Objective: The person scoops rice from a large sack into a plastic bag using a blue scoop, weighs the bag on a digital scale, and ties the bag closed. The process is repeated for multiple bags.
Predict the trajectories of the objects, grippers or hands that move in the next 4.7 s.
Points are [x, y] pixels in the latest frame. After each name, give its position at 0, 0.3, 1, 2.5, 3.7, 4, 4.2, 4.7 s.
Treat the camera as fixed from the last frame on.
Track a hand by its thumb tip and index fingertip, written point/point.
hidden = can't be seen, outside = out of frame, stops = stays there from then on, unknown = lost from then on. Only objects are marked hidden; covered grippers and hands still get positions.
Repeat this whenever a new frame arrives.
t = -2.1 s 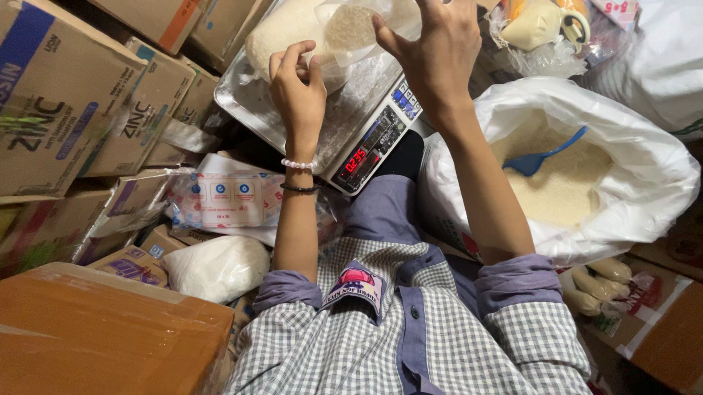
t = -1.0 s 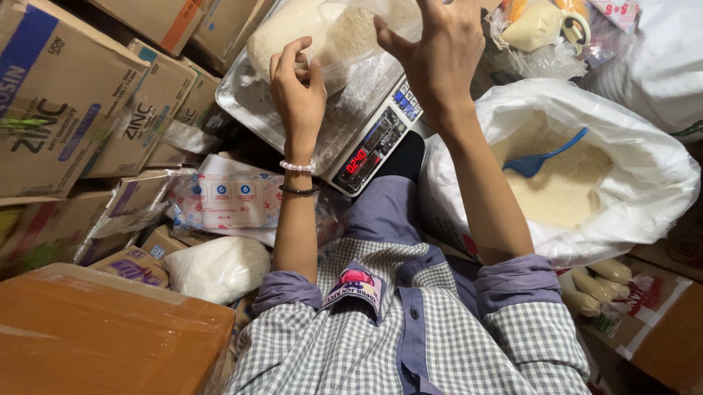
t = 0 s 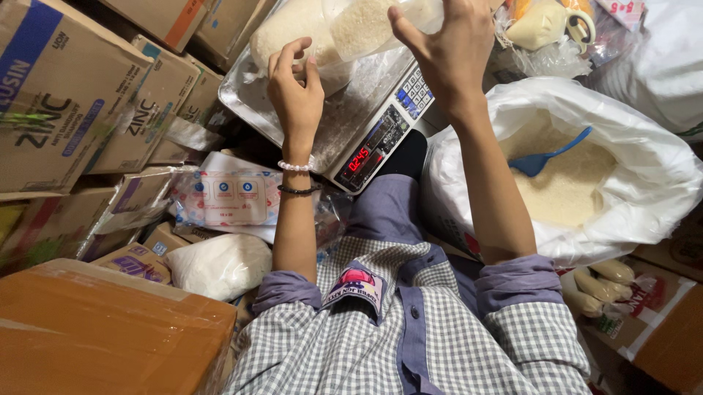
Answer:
clear plastic scoop cup: [382, 24] [373, 25] [385, 24] [418, 75] [490, 136] [505, 157] [513, 167] [521, 181]
left hand: [311, 60]/[307, 41] [311, 60]/[308, 42] [311, 60]/[307, 43] [332, 85]/[358, 55] [396, 114]/[428, 94] [415, 128]/[450, 111] [430, 138]/[462, 122] [444, 149]/[475, 139]
right hand: [396, 16]/outside [390, 20]/outside [404, 14]/outside [438, 71]/[451, 38] [492, 135]/[511, 110] [505, 156]/[526, 136] [511, 169]/[534, 150] [510, 180]/[544, 171]

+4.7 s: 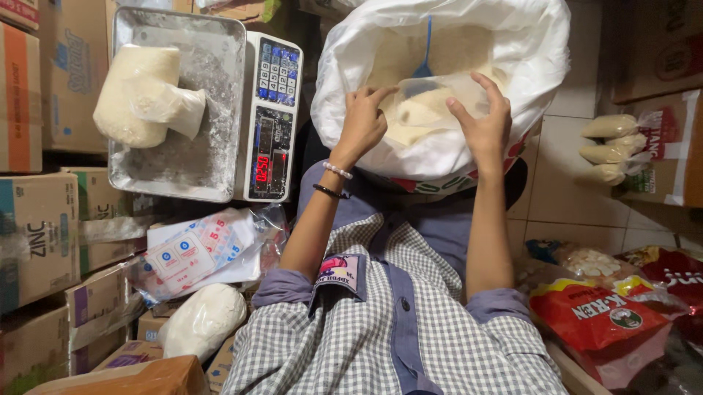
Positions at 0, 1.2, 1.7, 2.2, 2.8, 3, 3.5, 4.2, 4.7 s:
small plastic bag of rice: [174, 108] [174, 108] [174, 108] [174, 108] [194, 103] [195, 102] [189, 103] [183, 107] [191, 110]
left hand: [376, 115]/[396, 89] [346, 105]/[355, 84] [294, 106]/[298, 88] [253, 115]/[252, 99] [190, 113]/[193, 104] [189, 99]/[201, 100] [182, 92]/[199, 98] [175, 106]/[176, 115] [194, 110]/[189, 111]
right hand: [449, 105]/[475, 79] [358, 103]/[358, 75] [307, 106]/[303, 80] [273, 113]/[265, 93] [235, 81]/[228, 75] [223, 72]/[220, 75] [213, 61]/[224, 75] [219, 58]/[225, 54] [224, 74]/[232, 71]

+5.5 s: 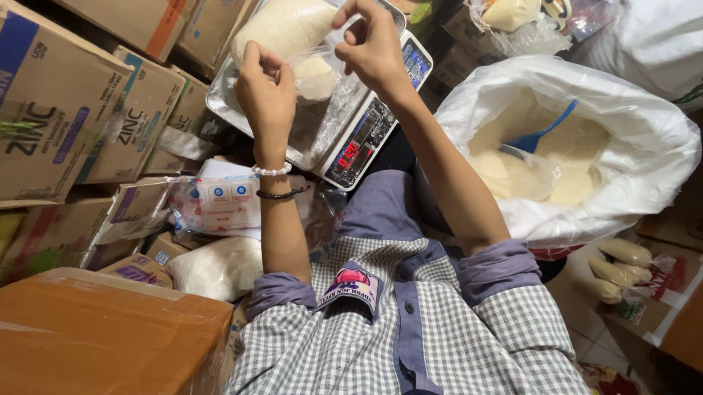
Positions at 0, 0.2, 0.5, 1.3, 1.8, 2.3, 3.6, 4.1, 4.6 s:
small plastic bag of rice: [314, 78] [318, 79] [315, 76] [313, 88] [320, 86] [321, 92] [334, 96] [344, 99] [343, 106]
left hand: [286, 63]/[275, 65] [292, 62]/[280, 64] [322, 80]/[299, 28] [315, 111]/[296, 61] [325, 65]/[322, 48] [328, 70]/[326, 58] [349, 64]/[340, 79] [347, 71]/[344, 85] [348, 81]/[354, 76]
right hand: [340, 47]/[338, 29] [334, 54]/[339, 41] [334, 55]/[330, 52] [308, 78]/[299, 56] [313, 88]/[311, 58] [324, 87]/[314, 72] [360, 88]/[351, 106] [368, 42]/[366, 12] [355, 96]/[357, 76]

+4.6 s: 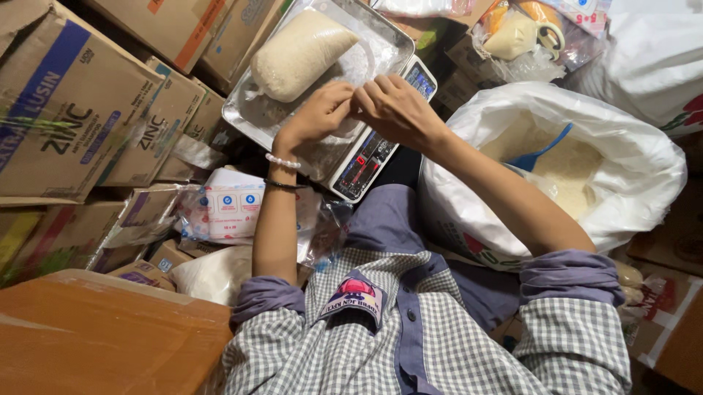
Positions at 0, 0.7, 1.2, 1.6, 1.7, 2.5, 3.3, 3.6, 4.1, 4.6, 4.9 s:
small plastic bag of rice: [349, 123] [357, 126] [371, 126] [373, 111] [373, 111] [352, 102] [341, 106] [341, 106] [338, 113] [335, 116] [334, 117]
left hand: [353, 100]/[359, 96] [357, 100]/[342, 39] [372, 104]/[370, 102] [363, 102]/[357, 99] [364, 100]/[358, 99] [357, 88]/[344, 89] [349, 118]/[339, 128] [340, 116]/[329, 122] [329, 120]/[324, 112] [331, 101]/[328, 95] [330, 98]/[326, 97]
right hand: [360, 114]/[363, 96] [364, 85]/[362, 81] [379, 68]/[377, 68] [365, 81]/[375, 80] [364, 81]/[373, 82] [360, 91]/[363, 93] [345, 135]/[345, 130] [341, 130]/[339, 123] [336, 116]/[346, 87] [335, 105]/[346, 79] [336, 99]/[336, 89]

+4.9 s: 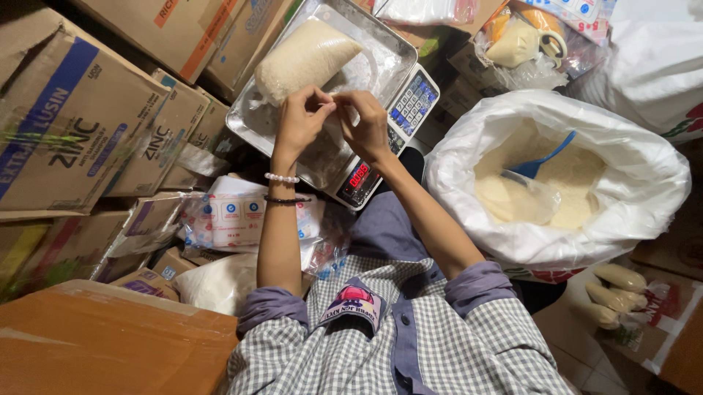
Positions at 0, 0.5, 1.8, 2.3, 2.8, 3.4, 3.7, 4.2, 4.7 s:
small plastic bag of rice: [336, 123] [336, 121] [342, 122] [342, 122] [344, 126] [353, 137] [361, 143] [374, 148] [403, 150]
left hand: [332, 104]/[328, 103] [333, 102]/[335, 97] [337, 112]/[345, 93] [340, 106]/[341, 96] [341, 99]/[345, 94] [328, 103]/[339, 105] [340, 105]/[351, 109] [343, 107]/[361, 108] [367, 103]/[389, 106]
right hand: [338, 105]/[338, 95] [340, 102]/[344, 98] [343, 104]/[346, 100] [339, 96]/[348, 97] [333, 96]/[342, 96] [369, 113]/[351, 114] [385, 125]/[364, 135] [397, 132]/[378, 136] [410, 165]/[421, 137]

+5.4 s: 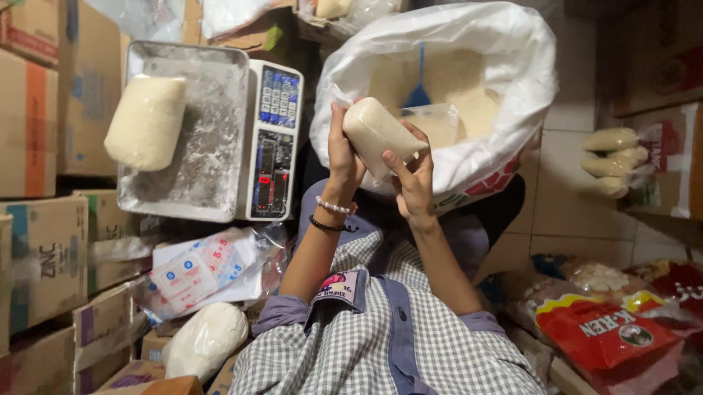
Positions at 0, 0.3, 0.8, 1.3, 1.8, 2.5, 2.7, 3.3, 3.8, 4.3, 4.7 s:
small plastic bag of rice: [381, 136] [407, 136] [459, 138] [486, 156] [515, 147] hidden hidden hidden hidden hidden hidden
left hand: [331, 106]/[362, 100] [363, 106]/[395, 100] [423, 114]/[450, 123] [462, 126]/[478, 146] [503, 140]/[501, 137] [511, 154]/[525, 154] [508, 154]/[521, 166] [494, 162]/[509, 160] [469, 144]/[480, 126] [435, 149]/[441, 126] [413, 148]/[418, 125]
right hand: [387, 154]/[403, 124] [413, 156]/[433, 130] [465, 163]/[492, 147] [492, 180]/[507, 172] [512, 171]/[529, 167] [514, 164]/[515, 144] [505, 168]/[504, 146] [498, 169]/[499, 141] [467, 155]/[476, 131] [443, 148]/[448, 126] [418, 150]/[422, 127]

